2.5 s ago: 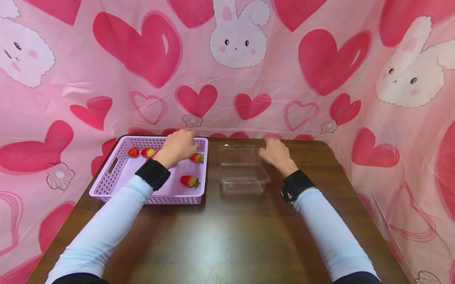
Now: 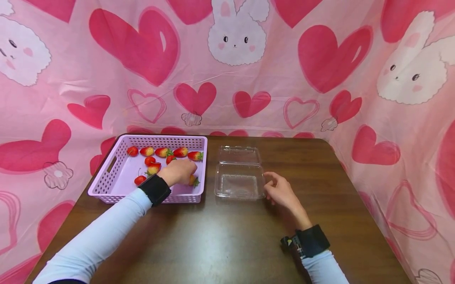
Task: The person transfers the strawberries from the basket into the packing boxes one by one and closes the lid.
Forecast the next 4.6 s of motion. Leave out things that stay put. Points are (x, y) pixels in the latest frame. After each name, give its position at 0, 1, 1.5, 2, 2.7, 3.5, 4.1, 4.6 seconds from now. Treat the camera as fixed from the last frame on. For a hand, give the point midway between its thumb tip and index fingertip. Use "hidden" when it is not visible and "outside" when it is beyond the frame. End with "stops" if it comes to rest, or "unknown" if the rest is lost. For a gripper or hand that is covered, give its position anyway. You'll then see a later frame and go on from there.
red and yellow strawberry with dark leaves: (190, 181) (190, 181) (189, 182) (189, 180) (190, 174) (191, 166) (196, 161) (205, 163)
left hand: (191, 180) (191, 182) (190, 182) (190, 181) (189, 176) (188, 170) (193, 165) (203, 167)

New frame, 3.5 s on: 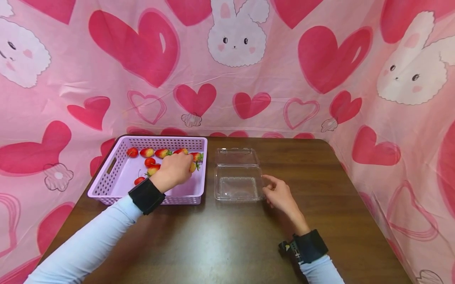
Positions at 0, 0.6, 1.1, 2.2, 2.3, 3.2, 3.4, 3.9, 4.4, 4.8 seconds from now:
red and yellow strawberry with dark leaves: (191, 167) (196, 162) (205, 164) (218, 171) (219, 171) (227, 174) (229, 175) (230, 178) stops
left hand: (188, 171) (193, 166) (203, 168) (219, 175) (219, 175) (228, 179) (229, 180) stops

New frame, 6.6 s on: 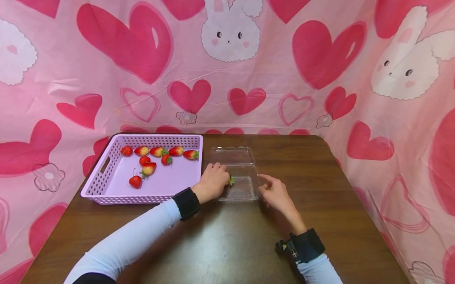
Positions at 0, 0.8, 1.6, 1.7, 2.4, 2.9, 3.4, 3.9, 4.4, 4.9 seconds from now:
left hand: (224, 183) (225, 183) (228, 181) (229, 181) (225, 167) (216, 155) (209, 150) (201, 149) (198, 149) (194, 152)

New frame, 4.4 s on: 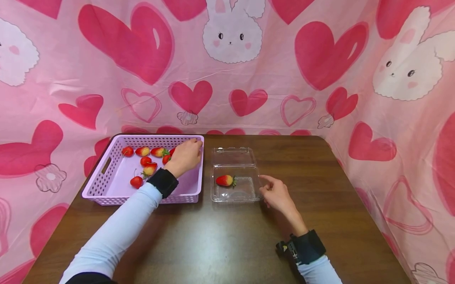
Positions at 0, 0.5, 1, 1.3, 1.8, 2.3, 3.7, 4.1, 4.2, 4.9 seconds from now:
left hand: (199, 150) (195, 153) (196, 157) (196, 158) (194, 160) (193, 161) (188, 160) (188, 159) (188, 158) (201, 159)

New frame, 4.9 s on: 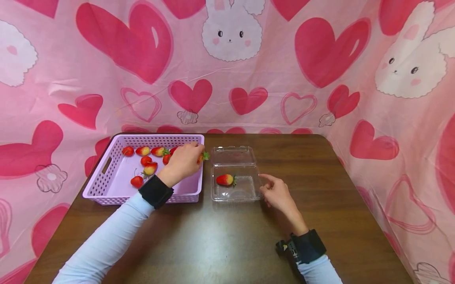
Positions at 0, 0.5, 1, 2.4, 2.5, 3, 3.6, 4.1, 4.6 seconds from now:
red strawberry with bright green leaves: (200, 158) (206, 159) (216, 162) (236, 174) (237, 175) (240, 178) (242, 180) stops
left hand: (201, 158) (208, 161) (218, 164) (239, 178) (240, 178) (241, 181) (242, 182) stops

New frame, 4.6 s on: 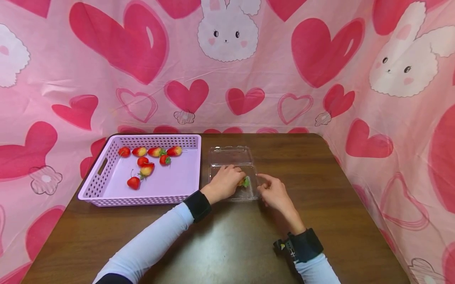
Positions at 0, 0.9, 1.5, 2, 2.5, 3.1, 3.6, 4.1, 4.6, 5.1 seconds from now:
left hand: (242, 183) (241, 183) (241, 182) (243, 179) (243, 173) (236, 162) (221, 151) (210, 146) (197, 141) (186, 143)

